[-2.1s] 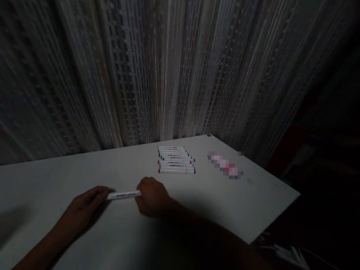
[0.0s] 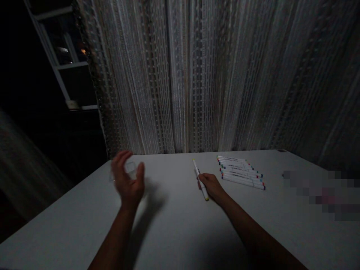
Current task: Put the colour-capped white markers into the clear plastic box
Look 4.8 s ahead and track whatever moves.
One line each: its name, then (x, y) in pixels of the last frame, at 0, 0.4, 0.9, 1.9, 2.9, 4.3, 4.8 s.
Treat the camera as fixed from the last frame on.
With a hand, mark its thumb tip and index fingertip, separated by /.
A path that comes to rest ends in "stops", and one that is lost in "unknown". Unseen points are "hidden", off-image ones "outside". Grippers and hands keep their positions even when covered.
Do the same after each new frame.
clear plastic box: (126, 175) (147, 182) (192, 181) (190, 184) (191, 181) (191, 180) (189, 183)
yellow-capped white marker: (200, 180) (205, 172) (187, 165) (182, 174) stops
purple-capped white marker: (243, 183) (243, 183) (243, 183) (243, 183) (245, 185) (215, 149) (186, 173)
left hand: (142, 164)/(131, 153) (153, 182)/(147, 173) (196, 183)/(189, 169) (195, 185)/(190, 168) (195, 185)/(190, 171) (195, 184)/(190, 169) (195, 184)/(189, 167)
right hand: (199, 174)/(198, 181) (201, 166)/(204, 161) (186, 155)/(185, 156) (183, 165)/(180, 160) (231, 181)/(226, 178) (219, 141)/(229, 140) (185, 160)/(182, 161)

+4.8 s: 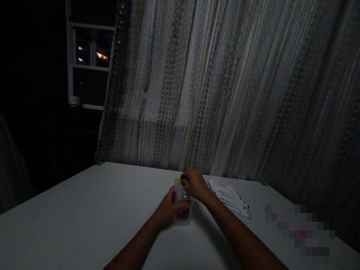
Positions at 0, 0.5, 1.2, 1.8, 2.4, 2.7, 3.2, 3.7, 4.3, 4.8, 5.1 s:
orange-capped white marker: (233, 209) (233, 209) (233, 209) (219, 207) (214, 183) (198, 171) (187, 195) (189, 201) (190, 201) stops
right hand: (183, 179)/(179, 179) (181, 182)/(178, 179) (222, 204)/(216, 199) (208, 209)/(204, 207) (216, 169)/(215, 163) (197, 155)/(193, 150) (183, 176)/(183, 180) (187, 181)/(185, 181) (194, 185)/(188, 181) (187, 186)/(182, 181) (212, 179)/(209, 181)

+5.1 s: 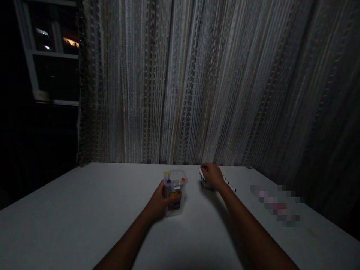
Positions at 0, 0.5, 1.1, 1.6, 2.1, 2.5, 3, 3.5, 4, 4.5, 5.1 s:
teal-capped white marker: (222, 193) (219, 194) (190, 173) (172, 171) (171, 170) (169, 174) (167, 175) (171, 169) (169, 172) (173, 169) (175, 170)
right hand: (201, 169)/(198, 170) (211, 195)/(206, 192) (183, 175)/(188, 180) (170, 176)/(173, 177) (173, 172)/(173, 172) (167, 180)/(170, 179) (169, 177)/(171, 176) (174, 172)/(172, 171) (171, 176)/(169, 172) (174, 174)/(174, 172) (176, 172)/(176, 171)

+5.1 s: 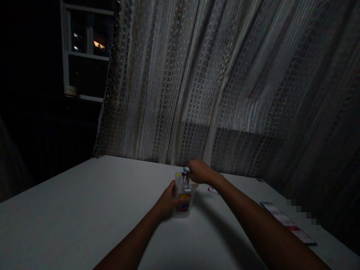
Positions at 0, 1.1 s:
teal-capped white marker: (191, 172) (199, 167)
right hand: (188, 175)/(188, 174) (192, 150)/(200, 160)

